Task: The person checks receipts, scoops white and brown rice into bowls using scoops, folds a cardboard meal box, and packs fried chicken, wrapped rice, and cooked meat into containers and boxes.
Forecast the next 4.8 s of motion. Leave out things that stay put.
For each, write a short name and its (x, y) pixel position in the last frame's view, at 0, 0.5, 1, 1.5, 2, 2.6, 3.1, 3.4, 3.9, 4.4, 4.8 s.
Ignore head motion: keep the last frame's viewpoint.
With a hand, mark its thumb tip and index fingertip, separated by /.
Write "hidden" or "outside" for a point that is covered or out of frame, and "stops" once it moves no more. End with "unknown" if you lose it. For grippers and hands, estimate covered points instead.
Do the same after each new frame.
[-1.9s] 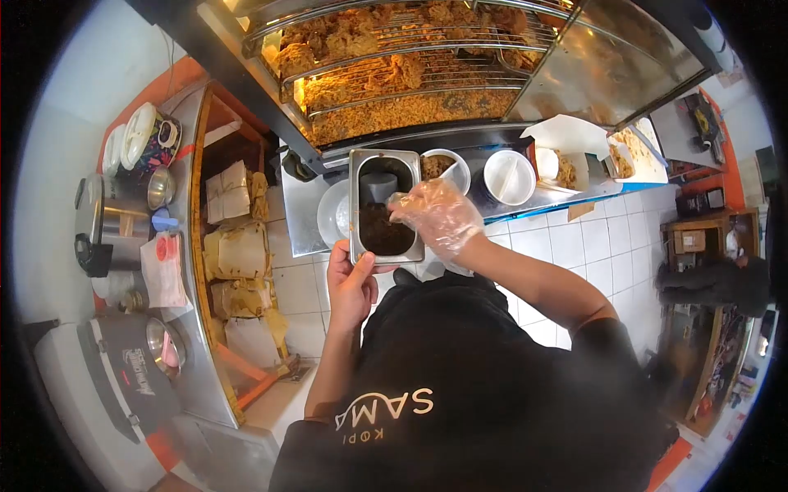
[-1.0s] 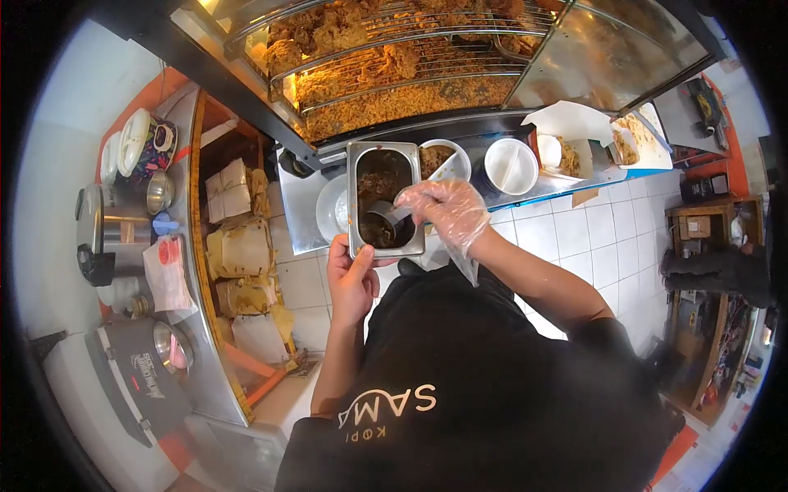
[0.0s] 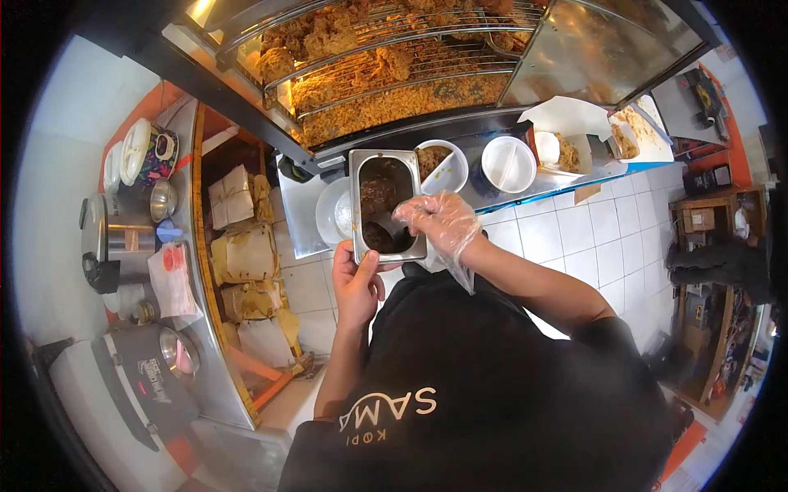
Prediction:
rectangular steel food pan: (387, 205) (384, 202) (385, 194) (383, 190) (398, 192) (409, 186) (417, 173) (442, 162) (452, 164) (447, 166) (447, 167)
metal serving ladle: (388, 229) (391, 218) (379, 205) (375, 212) (394, 218) (411, 195) (427, 177) (470, 157) (539, 153) (524, 158) (525, 158)
left hand: (372, 256)/(368, 248) (370, 254)/(365, 247) (368, 247)/(364, 243) (370, 246)/(364, 241) (379, 245)/(374, 238) (387, 234)/(383, 230) (394, 221)/(390, 217) (414, 207)/(410, 203) (420, 206)/(415, 202) (413, 210)/(410, 206) (412, 211)/(408, 208)
right hand: (401, 214)/(398, 220) (417, 194)/(413, 199) (416, 217)/(404, 210) (401, 226)/(395, 219) (412, 202)/(408, 207) (445, 178)/(439, 181) (475, 164)/(467, 168) (525, 154)/(514, 156) (574, 163)/(568, 162) (548, 163)/(543, 164) (547, 162)/(543, 162)

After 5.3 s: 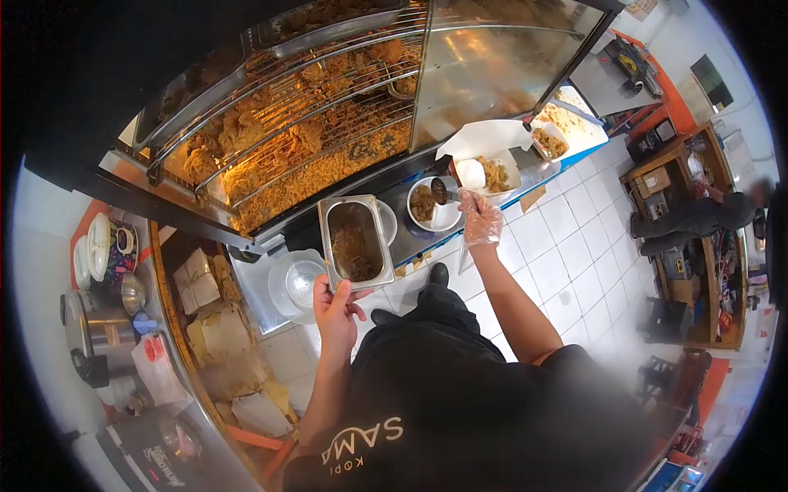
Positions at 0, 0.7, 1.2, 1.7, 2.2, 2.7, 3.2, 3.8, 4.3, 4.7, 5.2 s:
rectangular steel food pan: (356, 242) (365, 241) (373, 210) (357, 133) (345, 110) (361, 97) stops
metal serving ladle: (443, 193) (422, 208) (379, 218) hidden hidden hidden hidden hidden hidden hidden hidden
left hand: (342, 282)/(340, 281) (349, 281)/(347, 278) (351, 249)/(350, 246) (325, 164)/(320, 163) (309, 119)/(312, 118) (308, 109)/(309, 106) (398, 240)/(402, 231) (386, 289)/(379, 290) (392, 305)/(391, 308) (381, 289)/(373, 295) (462, 300)/(461, 297)
right hand: (463, 196)/(461, 194) (460, 208)/(452, 207) (412, 261)/(408, 240) (445, 234)/(440, 226) (413, 223)/(409, 218) (435, 227)/(429, 220) (424, 255)/(402, 239) (409, 302)/(392, 286) (422, 297)/(394, 295) (449, 308)/(417, 294) (493, 294)/(481, 279)

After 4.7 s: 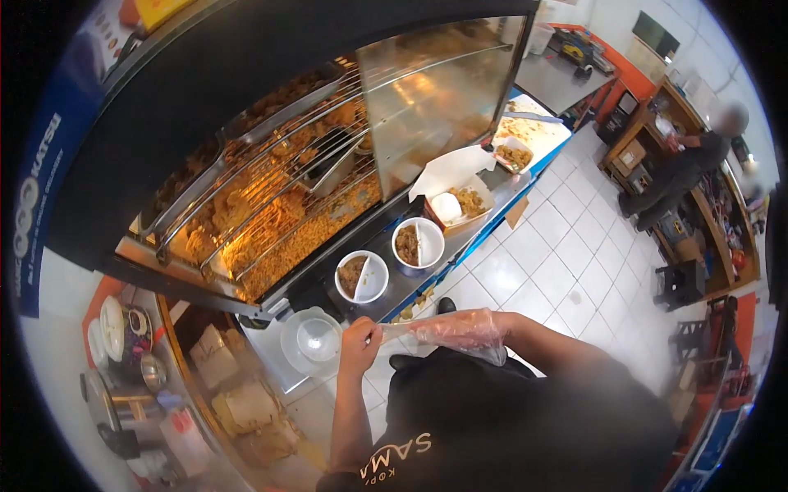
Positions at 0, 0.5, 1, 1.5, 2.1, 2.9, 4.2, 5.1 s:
sliding glass door panel: (437, 98) (437, 98) (455, 85) (408, 114) (358, 138) (327, 144) stops
left hand: (381, 329)/(376, 335) (457, 323)/(455, 320) (486, 171)/(485, 150) (419, 131)/(423, 101) (407, 179)/(381, 156) (472, 242)/(451, 227) (424, 286)/(407, 281) (443, 275)/(432, 265)
right hand: (439, 329)/(412, 325) (485, 310)/(473, 299) (555, 153)/(552, 148) (464, 114)/(461, 117) (470, 117)/(466, 117) (463, 115)/(465, 119) (535, 39)/(528, 29) (738, 136)/(722, 123)

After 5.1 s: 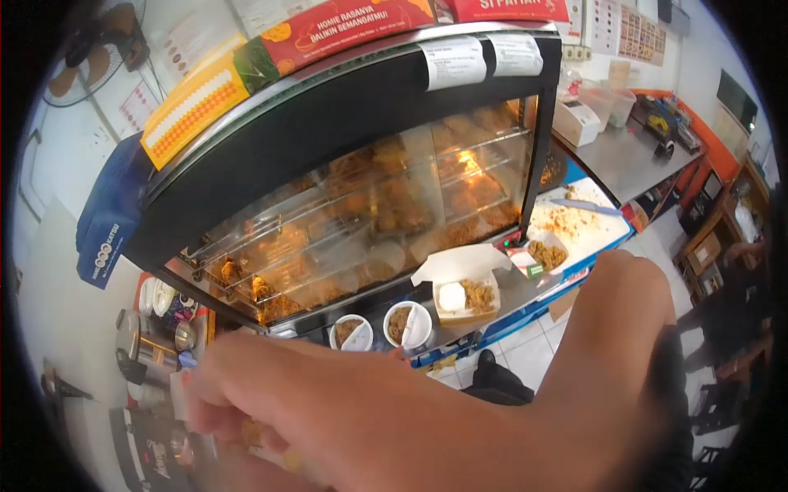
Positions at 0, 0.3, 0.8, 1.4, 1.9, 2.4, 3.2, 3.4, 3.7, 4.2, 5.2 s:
printed paper receipt: (454, 61) (454, 61) (454, 61) (453, 61) (452, 239) (545, 137) (489, 214) (477, 294) (494, 315) (495, 315) (472, 348)
printed paper receipt: (516, 54) (516, 54) (516, 54) (516, 54) (516, 54) (516, 54) (462, 158) (443, 265) (454, 300) (434, 323) (387, 372)
left hand: (407, 362)/(401, 350) (415, 363)/(409, 351) (418, 391)/(415, 378) (406, 422)/(407, 413) (393, 387)/(391, 383) (405, 374)/(407, 367) (400, 374)/(400, 370) (402, 375)/(403, 370) (403, 382)/(404, 377) (398, 383)/(399, 377) (378, 364)/(380, 362)
right hand: (274, 478)/(220, 415) (173, 469)/(130, 364) (449, 201)/(442, 174) (468, 71)/(487, 67) (474, 254)/(480, 250) (553, 98)/(546, 91) (477, 184)/(475, 187) (465, 273)/(467, 273) (472, 306)/(473, 299) (473, 305)/(472, 290) (463, 332)/(461, 328)

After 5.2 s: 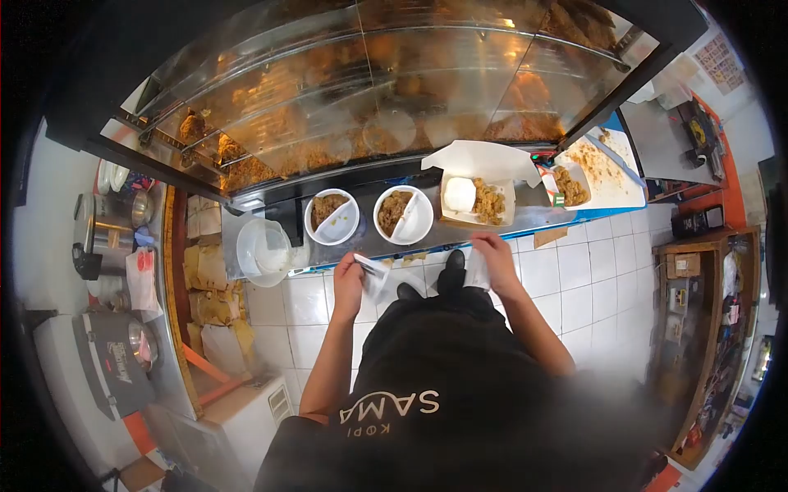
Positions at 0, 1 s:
white divided bowl: (331, 216) (341, 235)
white divided bowl: (403, 214) (421, 243)
printed paper receipt: (478, 267) (454, 285)
printed paper receipt: (372, 273) (354, 286)
left hand: (362, 261)/(365, 258) (342, 263)/(338, 244)
right hand: (472, 245)/(469, 238) (451, 257)/(439, 251)

